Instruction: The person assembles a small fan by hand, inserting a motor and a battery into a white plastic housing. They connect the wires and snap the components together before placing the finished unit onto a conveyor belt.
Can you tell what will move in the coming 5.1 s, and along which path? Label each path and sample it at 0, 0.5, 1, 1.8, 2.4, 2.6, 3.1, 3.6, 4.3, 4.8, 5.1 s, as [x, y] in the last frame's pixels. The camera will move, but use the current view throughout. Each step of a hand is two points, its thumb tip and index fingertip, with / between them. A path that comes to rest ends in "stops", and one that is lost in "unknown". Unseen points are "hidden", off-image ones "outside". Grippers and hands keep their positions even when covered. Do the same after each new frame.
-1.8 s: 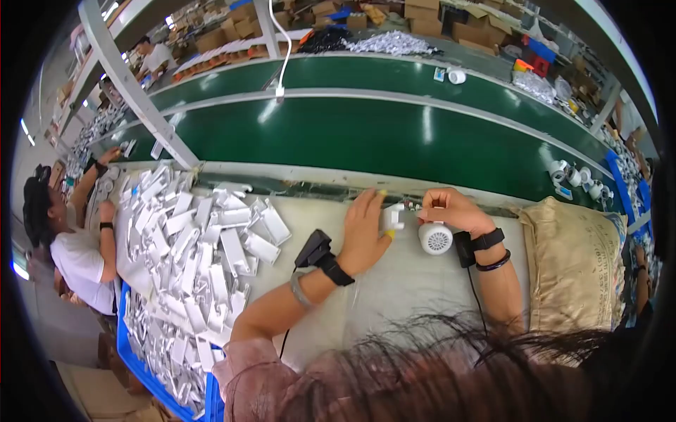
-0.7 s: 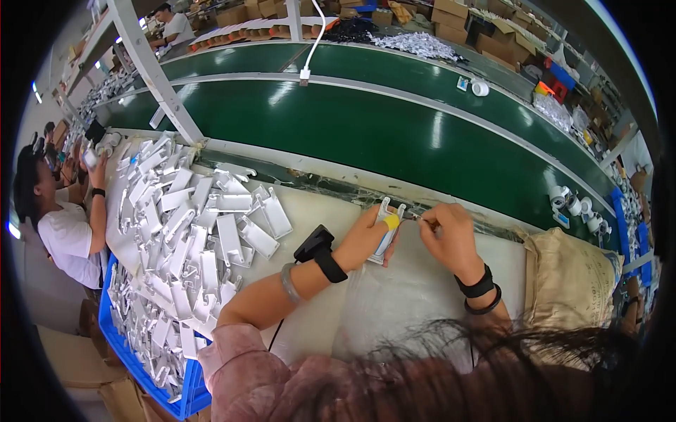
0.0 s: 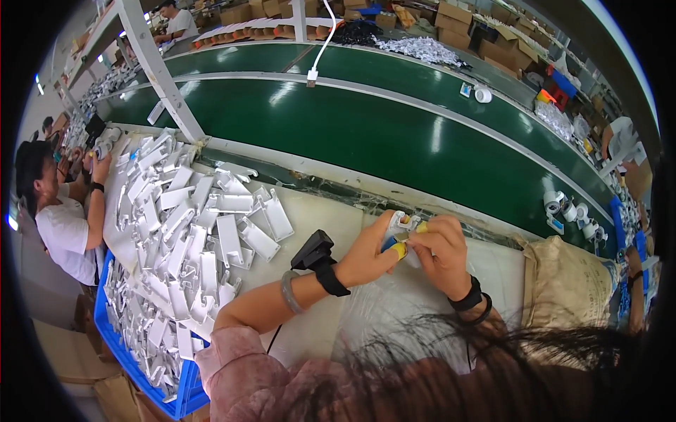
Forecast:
white mini fan with wired battery handle: [402, 236] [400, 235] [397, 238] [403, 240] [413, 242] [393, 194] [357, 134] stops
white mini fan with wired battery handle: [553, 208] [553, 208] [553, 208] [553, 208] [553, 208] [553, 208] [526, 184] [497, 167] [412, 217] [404, 231] [422, 254]
left hand: [398, 248]/[406, 223] [399, 247]/[405, 222] [400, 246]/[406, 225] [401, 243]/[406, 224] [396, 222]/[407, 223] [346, 173]/[367, 171] [380, 206]/[389, 201] [385, 217]/[394, 212] [408, 246]/[409, 204] [402, 230]/[412, 234] [399, 227]/[405, 225]
right hand: [413, 242]/[413, 236] [413, 242]/[412, 236] [414, 242]/[413, 236] [413, 241]/[414, 237] [414, 235]/[415, 228] [446, 208]/[451, 194] [512, 185]/[532, 180] [488, 177]/[496, 176] [428, 215]/[422, 199] [421, 245]/[433, 238] [424, 261]/[437, 252]

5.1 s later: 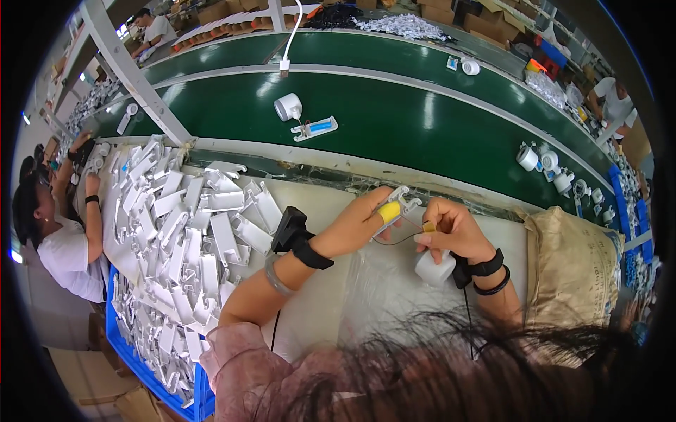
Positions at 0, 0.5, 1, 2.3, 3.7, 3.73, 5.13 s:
white mini fan with wired battery handle: [416, 237] [401, 211] [396, 220] [398, 227] [344, 121] [250, 88] [250, 88]
white mini fan with wired battery handle: [527, 158] [527, 158] [527, 158] [527, 158] [527, 158] [527, 158] [423, 243]
left hand: [393, 209]/[399, 206] [394, 218]/[396, 194] [396, 221]/[403, 202] [404, 234]/[408, 210] [327, 148]/[337, 137] [331, 153]/[338, 141] [409, 250]/[409, 181]
right hand: [421, 242]/[435, 232] [428, 217]/[433, 213] [417, 222]/[419, 215] [413, 230]/[418, 223] [437, 187]/[448, 164] [443, 175]/[454, 152] [425, 202]/[419, 223]

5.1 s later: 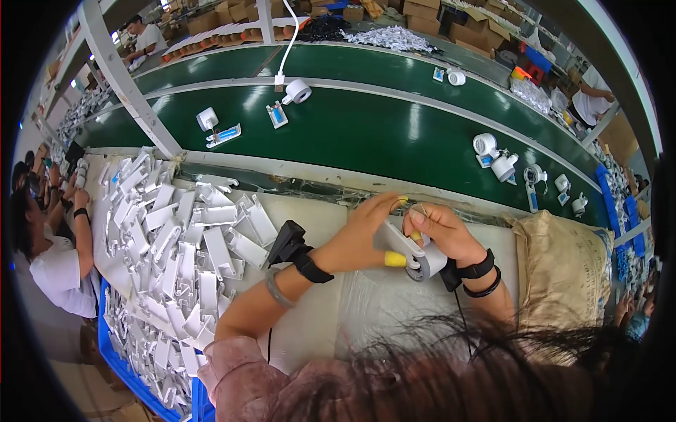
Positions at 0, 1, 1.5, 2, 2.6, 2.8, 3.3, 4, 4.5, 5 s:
white mini fan with wired battery handle: [416, 251] [386, 228] [378, 227] [379, 226] [381, 229] [381, 230] [383, 232] [389, 232] [276, 115] [276, 115]
white mini fan with wired battery handle: [504, 168] [504, 168] [504, 168] [504, 168] [504, 168] [504, 168] [504, 168] [504, 168] [504, 168] [435, 202]
left hand: [400, 259]/[399, 192] [375, 212]/[384, 208] [385, 230]/[387, 205] [384, 228]/[390, 205] [386, 236]/[392, 207] [387, 237]/[393, 208] [388, 237]/[393, 208] [385, 221]/[391, 218] [308, 160]/[311, 151] [358, 194]/[367, 189]
right hand: [415, 212]/[409, 232] [414, 218]/[417, 211] [402, 229]/[402, 219] [405, 226]/[404, 218] [405, 229]/[404, 222] [405, 230]/[404, 224] [403, 230]/[404, 224] [400, 229]/[401, 223] [445, 126]/[451, 116] [424, 176]/[427, 181]

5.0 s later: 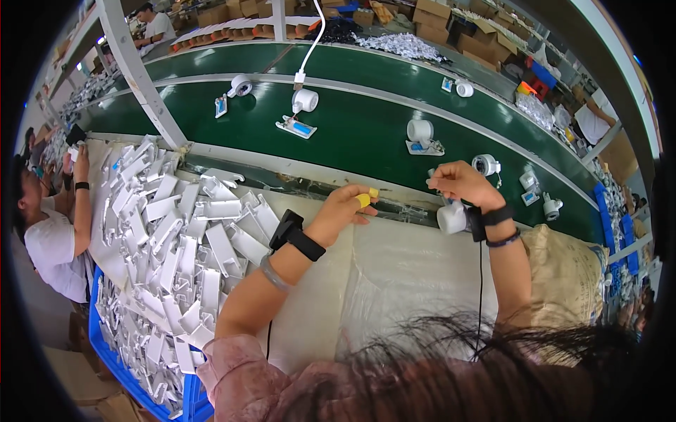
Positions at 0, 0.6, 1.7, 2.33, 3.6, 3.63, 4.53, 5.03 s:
white mini fan with wired battery handle: [450, 211] [414, 242] [419, 235] [426, 243] [422, 243] [421, 244] [243, 104] [243, 104]
white mini fan with wired battery handle: [423, 138] [423, 138] [423, 138] [423, 138] [423, 138] [423, 138] [344, 114] [371, 218]
left hand: [367, 198]/[376, 193] [369, 250]/[396, 233] [388, 235]/[396, 219] [399, 251]/[406, 226] [403, 246]/[408, 232] [403, 246]/[407, 233] [340, 174]/[338, 160] [366, 193]/[367, 166]
right hand: [432, 185]/[435, 190] [402, 263]/[405, 243] [417, 239]/[419, 236] [419, 248]/[418, 245] [415, 248]/[416, 246] [415, 248]/[415, 246] [347, 124]/[358, 115] [387, 200]/[386, 202]

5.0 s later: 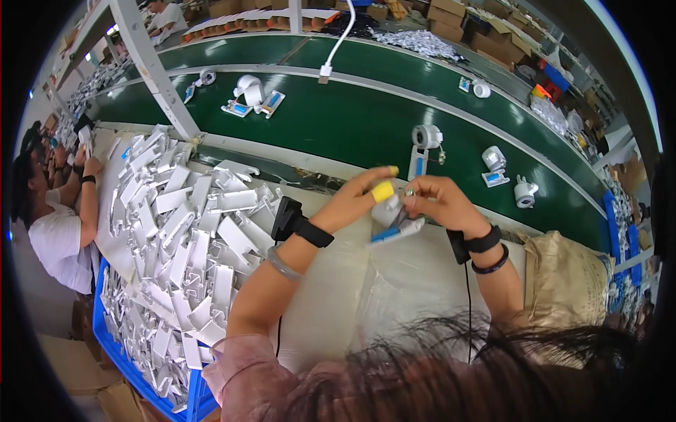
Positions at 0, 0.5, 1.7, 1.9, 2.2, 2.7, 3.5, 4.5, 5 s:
white mini fan with wired battery handle: [392, 218] [422, 205] [414, 212] [408, 224] [418, 236] [426, 244] [417, 228] [425, 234] [424, 237]
left hand: [384, 192]/[385, 164] [418, 249]/[420, 222] [396, 231]/[404, 188] [400, 222]/[392, 185] [403, 219]/[409, 204] [397, 210]/[407, 212] [406, 225]/[411, 200] [412, 244]/[423, 215] [416, 240]/[423, 209]
right hand: [405, 200]/[404, 202] [425, 213]/[419, 203] [423, 242]/[420, 227] [423, 234]/[429, 227] [424, 229]/[431, 227] [422, 264]/[418, 252] [430, 229]/[434, 223] [428, 236]/[432, 230] [426, 236]/[432, 230]

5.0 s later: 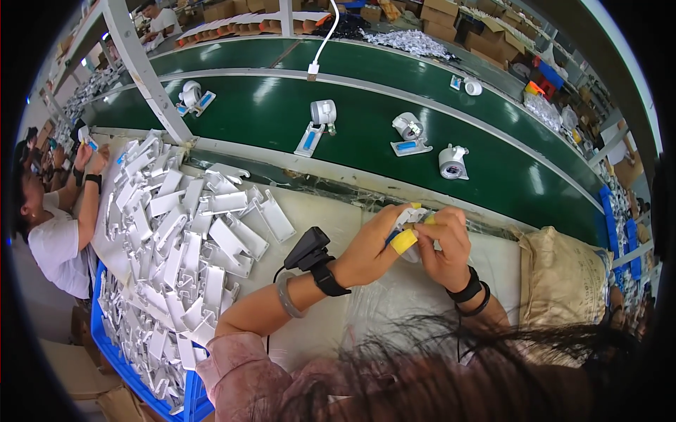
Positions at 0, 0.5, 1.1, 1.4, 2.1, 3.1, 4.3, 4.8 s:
white mini fan with wired battery handle: [408, 232] [409, 235] [482, 182] [517, 183] [525, 192] stops
white mini fan with wired battery handle: [318, 126] [318, 126] [318, 126] [309, 113] [480, 211] [456, 246] [437, 226] [441, 230]
left hand: [405, 238]/[412, 206] [398, 236]/[408, 212] [328, 153]/[332, 136] [296, 136]/[284, 130] [388, 212]/[393, 196] [394, 222]/[399, 198] [406, 225]/[407, 194] [408, 229]/[413, 201]
right hand: [416, 233]/[420, 227] [413, 234]/[415, 228] [497, 171]/[496, 171] [509, 180]/[513, 175] [417, 220]/[420, 186] [412, 239]/[417, 234] [423, 220]/[425, 219] [424, 222]/[428, 219]

